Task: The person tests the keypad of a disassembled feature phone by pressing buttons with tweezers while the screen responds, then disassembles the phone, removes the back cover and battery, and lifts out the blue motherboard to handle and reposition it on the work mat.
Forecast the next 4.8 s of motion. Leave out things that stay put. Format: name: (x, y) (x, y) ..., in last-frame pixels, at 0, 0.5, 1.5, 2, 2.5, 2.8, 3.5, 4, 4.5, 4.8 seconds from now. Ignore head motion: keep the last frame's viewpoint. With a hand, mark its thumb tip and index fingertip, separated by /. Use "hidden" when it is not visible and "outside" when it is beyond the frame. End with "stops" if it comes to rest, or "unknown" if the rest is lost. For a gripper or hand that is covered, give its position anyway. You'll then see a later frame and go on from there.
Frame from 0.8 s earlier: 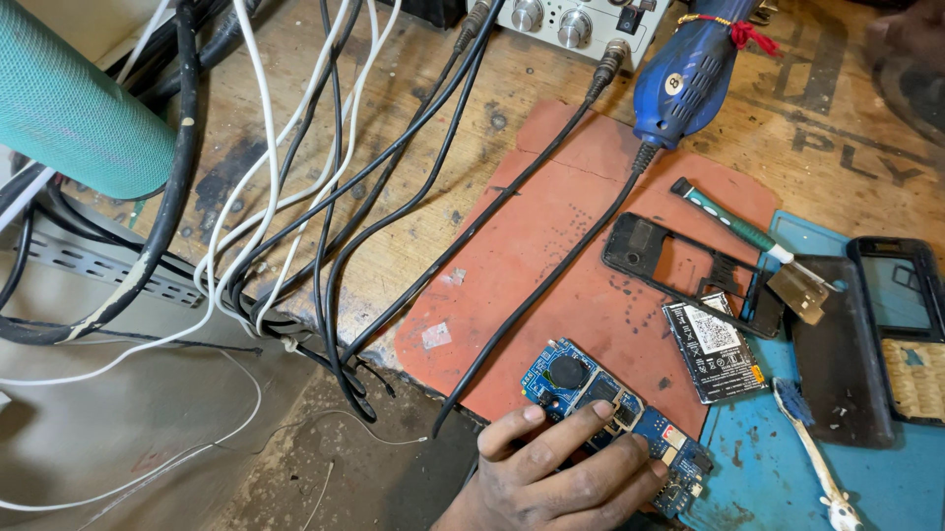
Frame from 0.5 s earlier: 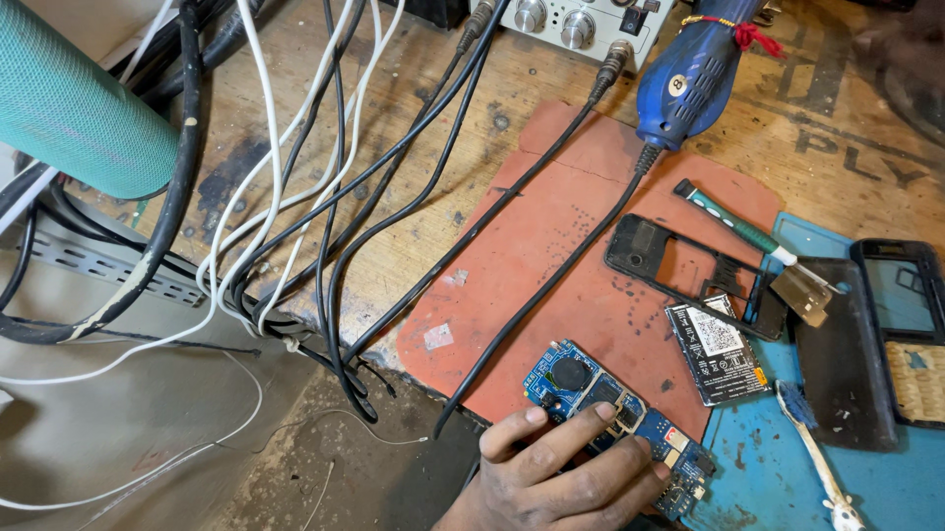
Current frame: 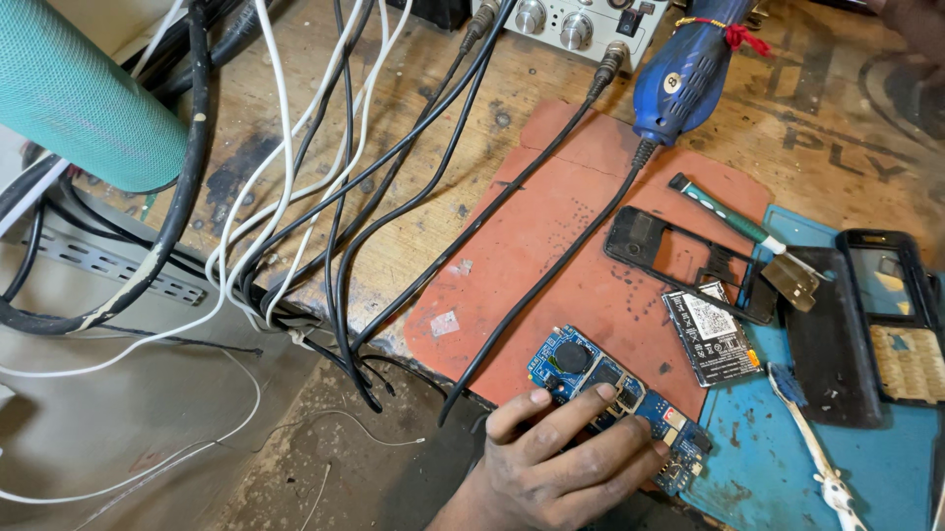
blue phone motherboard: (620, 409) (611, 437) (606, 434) (606, 434) (603, 413) (601, 414) (610, 408) (609, 412) (646, 410) (652, 412)
metal shield plate with white QR label: (791, 280) (825, 314) (821, 486) (620, 407) (603, 396) (601, 396) (600, 398) (599, 404) (649, 403) (653, 406)
left hand: (634, 460)/(660, 450) (635, 506)/(660, 496) outside (593, 477)/(525, 428) (583, 438)/(508, 366) (583, 434)/(510, 363) (579, 435)/(514, 367) (580, 439)/(488, 368) (582, 452)/(511, 374) (622, 446)/(604, 400)
right hand: (828, 59)/(846, 69) (791, 342)/(780, 277) (846, 510)/(845, 462) (677, 426)/(678, 389) (635, 412)/(641, 368) (624, 405)/(638, 377) (609, 434)/(632, 374) (628, 403)/(636, 379) (694, 402)/(692, 363) (708, 411)/(720, 374)

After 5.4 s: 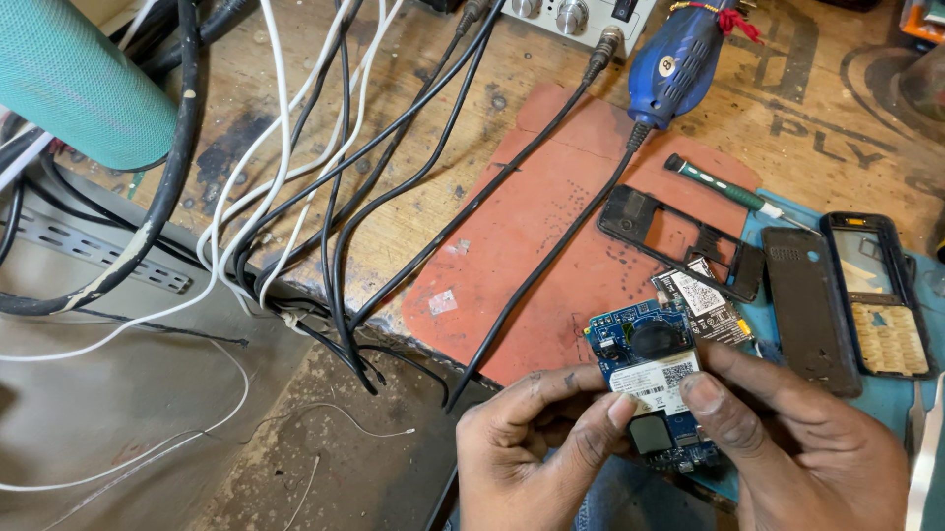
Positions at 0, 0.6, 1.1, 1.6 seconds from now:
blue phone motherboard: (657, 388) (589, 407) (610, 418) (661, 455)
metal shield plate with white QR label: (656, 385) (583, 398) (606, 402) (657, 446)
left hand: (622, 407)/(617, 376) (561, 400)/(562, 384) (569, 430)/(566, 387) (648, 475)/(643, 448)
right hand: (705, 388)/(706, 356) (631, 415)/(626, 383) (658, 437)/(648, 403) (705, 444)/(689, 429)

